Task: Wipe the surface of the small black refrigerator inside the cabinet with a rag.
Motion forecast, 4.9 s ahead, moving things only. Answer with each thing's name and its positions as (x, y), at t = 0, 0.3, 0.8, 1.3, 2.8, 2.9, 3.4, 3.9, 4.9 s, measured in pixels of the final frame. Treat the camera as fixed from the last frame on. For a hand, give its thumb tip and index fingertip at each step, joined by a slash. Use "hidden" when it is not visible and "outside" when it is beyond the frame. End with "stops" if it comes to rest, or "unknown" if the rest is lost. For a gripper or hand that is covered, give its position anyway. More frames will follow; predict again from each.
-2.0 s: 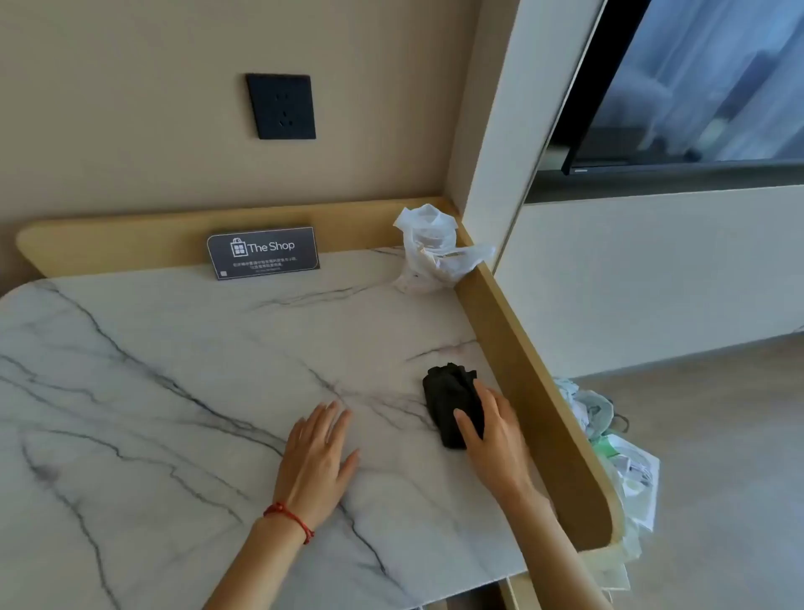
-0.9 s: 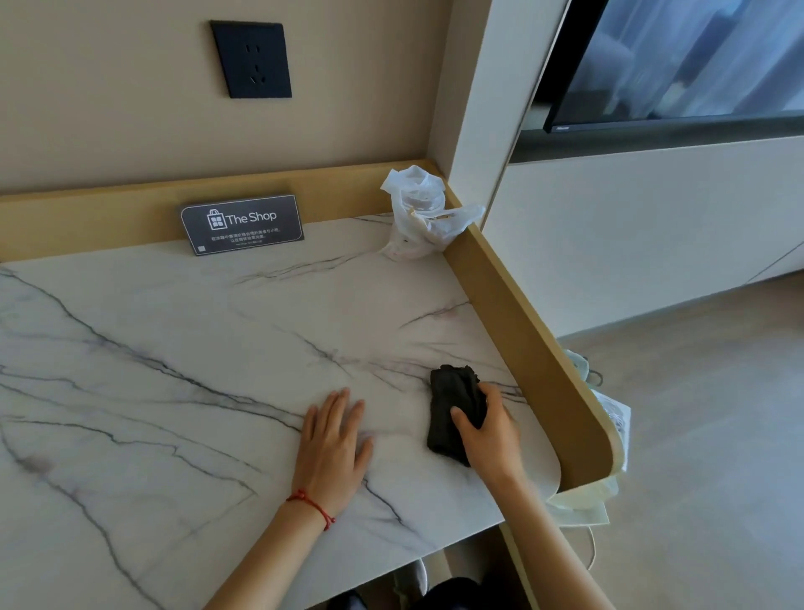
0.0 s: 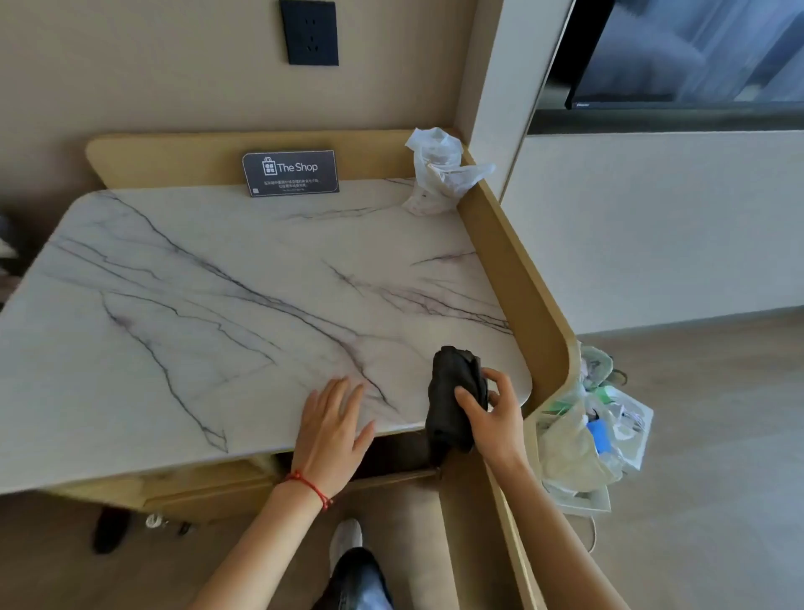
dark gray rag: (454, 397) (462, 441) (433, 511) (366, 543) (368, 461) (367, 459) (321, 462) (354, 456) (349, 454)
left hand: (377, 415)/(360, 400) (372, 478)/(350, 449) (327, 535)/(316, 492) (273, 547)/(268, 507) (298, 470)/(293, 456) (299, 469)/(294, 456) (296, 466)/(290, 457) (290, 465)/(285, 459) (283, 468)/(277, 460)
right hand: (456, 385)/(472, 369) (466, 435)/(476, 412) (433, 506)/(447, 473) (367, 537)/(385, 512) (363, 458)/(374, 463) (361, 457)/(375, 459) (320, 465)/(330, 460) (346, 458)/(364, 454) (342, 456)/(358, 447)

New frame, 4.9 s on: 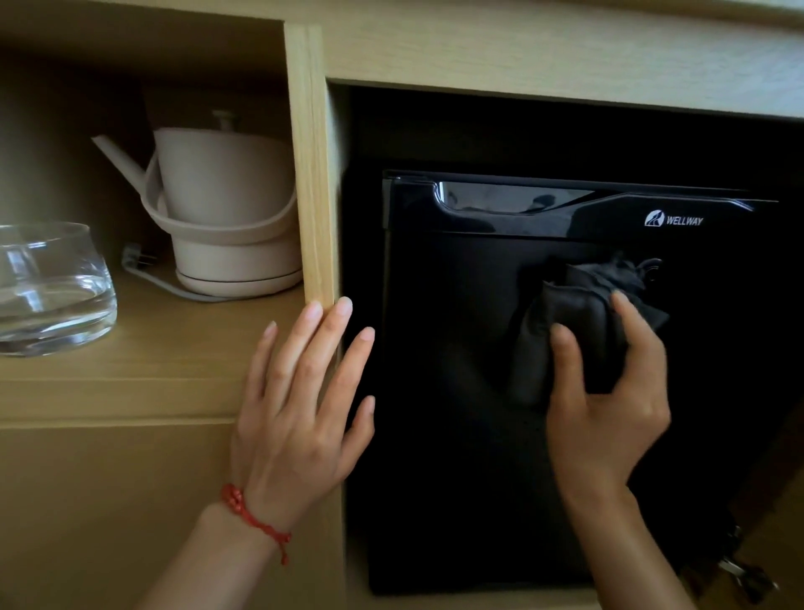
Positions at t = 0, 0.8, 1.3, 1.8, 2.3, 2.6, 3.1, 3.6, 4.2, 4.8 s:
dark gray rag: (584, 327) (622, 303) (590, 356) (744, 357) (766, 323) (786, 358) (644, 382) (678, 421) (693, 442) (565, 456)
left hand: (364, 378)/(360, 318) (403, 385)/(397, 321) (476, 381)/(470, 311) (513, 385)/(499, 312) (528, 412)/(521, 339) (523, 412)/(520, 341) (501, 436)/(498, 366) (484, 442)/(483, 374) (470, 479)/(465, 410) (474, 491)/(469, 418)
right hand: (566, 324)/(616, 300) (598, 307)/(643, 275) (568, 361)/(606, 322) (732, 354)/(781, 330) (754, 320)/(788, 282) (778, 354)/outside (634, 387)/(661, 350) (665, 416)/(699, 396) (678, 440)/(710, 418) (544, 458)/(567, 429)

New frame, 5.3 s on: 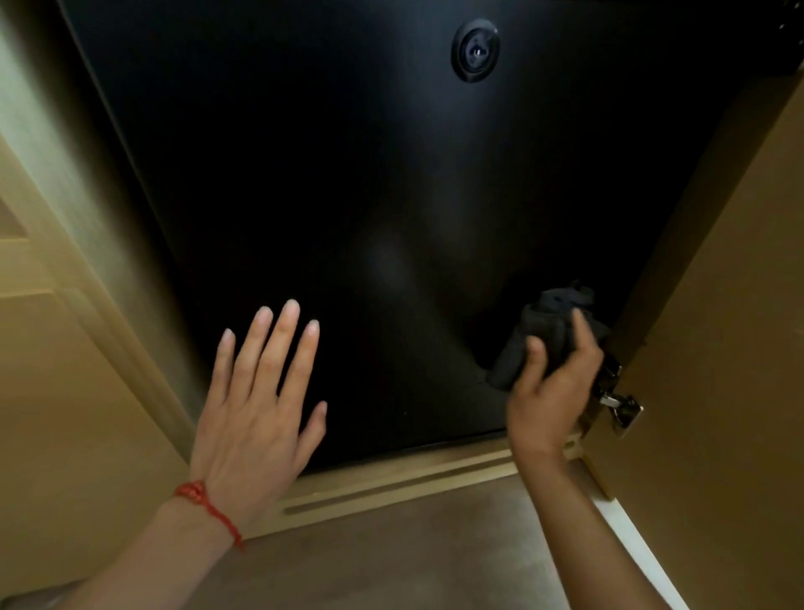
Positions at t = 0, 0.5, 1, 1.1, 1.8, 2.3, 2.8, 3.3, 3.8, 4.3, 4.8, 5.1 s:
dark gray rag: (548, 333) (460, 356) (501, 359) (563, 368) (442, 425) (395, 414) (367, 344) (385, 368) (440, 400) (581, 431) hidden hidden
left hand: (322, 391)/(305, 316) (323, 395)/(309, 319) (326, 429)/(313, 358) (325, 430)/(314, 360) (327, 430)/(312, 359) (288, 440)/(270, 366) (250, 421)/(219, 340) (265, 416)/(242, 339) (319, 422)/(300, 354) (369, 436)/(341, 333) unknown
right hand: (533, 332)/(571, 309) (446, 358)/(480, 340) (485, 362)/(513, 335) (550, 367)/(587, 350) (458, 421)/(483, 428) (408, 410)/(435, 420) (351, 345)/(411, 333) (369, 368)/(408, 326) (417, 400)/(443, 344) (561, 375)/(586, 306) unknown

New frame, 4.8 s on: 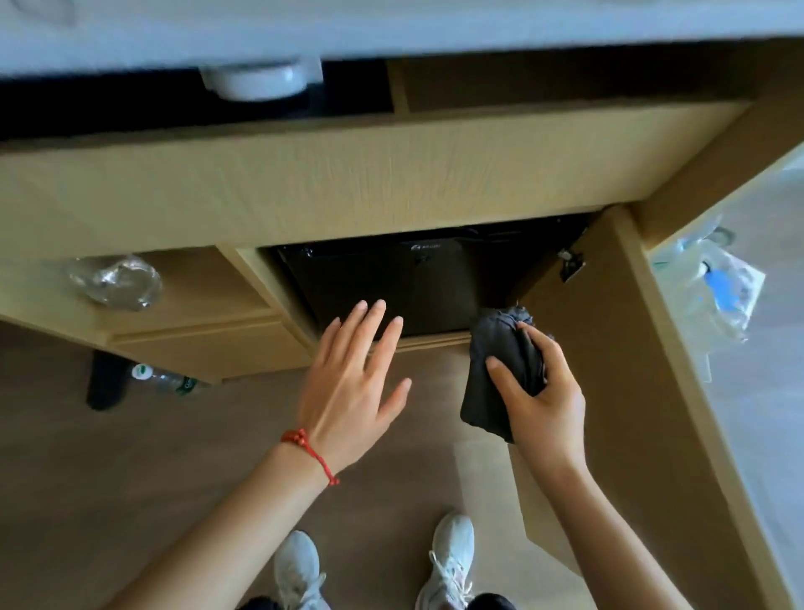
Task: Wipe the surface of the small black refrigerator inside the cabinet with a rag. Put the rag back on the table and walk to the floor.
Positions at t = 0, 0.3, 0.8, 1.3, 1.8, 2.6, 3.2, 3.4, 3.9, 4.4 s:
dark gray rag: (501, 371) (593, 315) outside outside outside outside outside outside outside hidden
left hand: (404, 374)/(392, 325) (447, 321)/(426, 242) (609, 90)/(491, 27) outside outside outside outside outside unknown
right hand: (490, 360)/(517, 319) (591, 297)/(645, 225) outside outside outside outside outside outside outside outside

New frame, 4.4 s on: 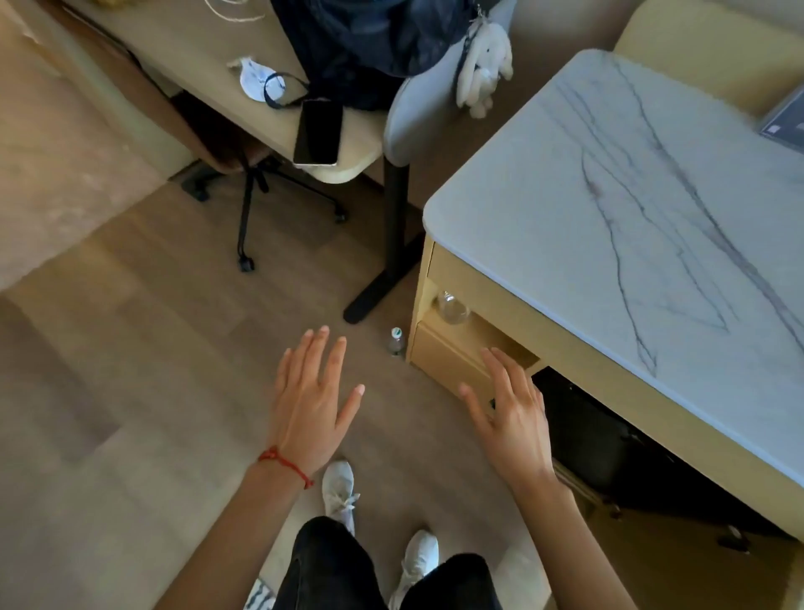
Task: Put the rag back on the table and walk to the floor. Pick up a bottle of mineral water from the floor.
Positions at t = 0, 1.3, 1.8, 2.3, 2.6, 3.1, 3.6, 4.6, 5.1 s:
green-label water bottle: (396, 341) (396, 341) (396, 341) (394, 340) (388, 343) (366, 351) (367, 330) (393, 422) outside
left hand: (361, 383)/(338, 348) (339, 343)/(330, 328) (354, 357)/(345, 345) (355, 358)/(348, 346) (352, 358)/(344, 346) (332, 360)/(323, 348) (312, 336)/(298, 322) (328, 350)/(340, 322) (427, 501)/(459, 473)
right hand: (462, 386)/(481, 353) (372, 343)/(381, 327) (381, 346)/(399, 332) (385, 341)/(405, 332) (382, 341)/(395, 336) (365, 339)/(372, 334) (361, 309)/(374, 296) (413, 396)/(428, 403) outside

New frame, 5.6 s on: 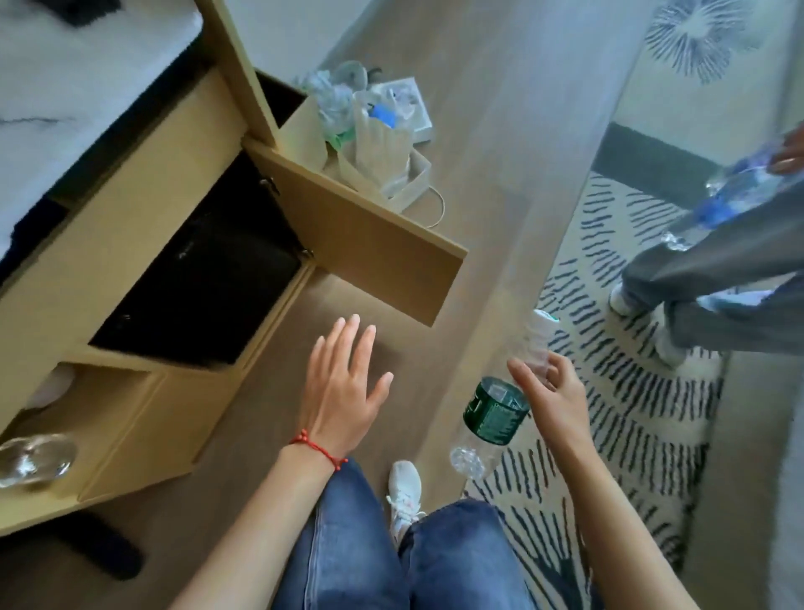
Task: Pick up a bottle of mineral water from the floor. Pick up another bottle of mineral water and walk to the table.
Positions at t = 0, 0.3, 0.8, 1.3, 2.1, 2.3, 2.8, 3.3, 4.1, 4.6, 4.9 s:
green-label water bottle: (501, 400) (555, 368) (596, 259) (678, 152) (553, 19) (508, 8) (426, 17) (391, 96) (385, 178) (380, 186) (382, 177)
left hand: (387, 371)/(369, 339) (461, 300)/(443, 270) (506, 181)/(489, 163) (575, 117)/(544, 112) (480, 20)/(447, 29) (438, 20)/(406, 33) (374, 46)/(349, 66) (350, 134)/(328, 135) (358, 215)/(333, 221) (349, 217)/(330, 223) (351, 211)/(344, 218)
right hand: (507, 359)/(526, 349) (569, 331)/(586, 326) (614, 219)/(631, 227) (688, 111)/(695, 119) outside outside (405, 8)/(406, 3) (374, 89)/(373, 87) (373, 172)/(373, 174) (370, 182)/(368, 179) (371, 172)/(370, 170)

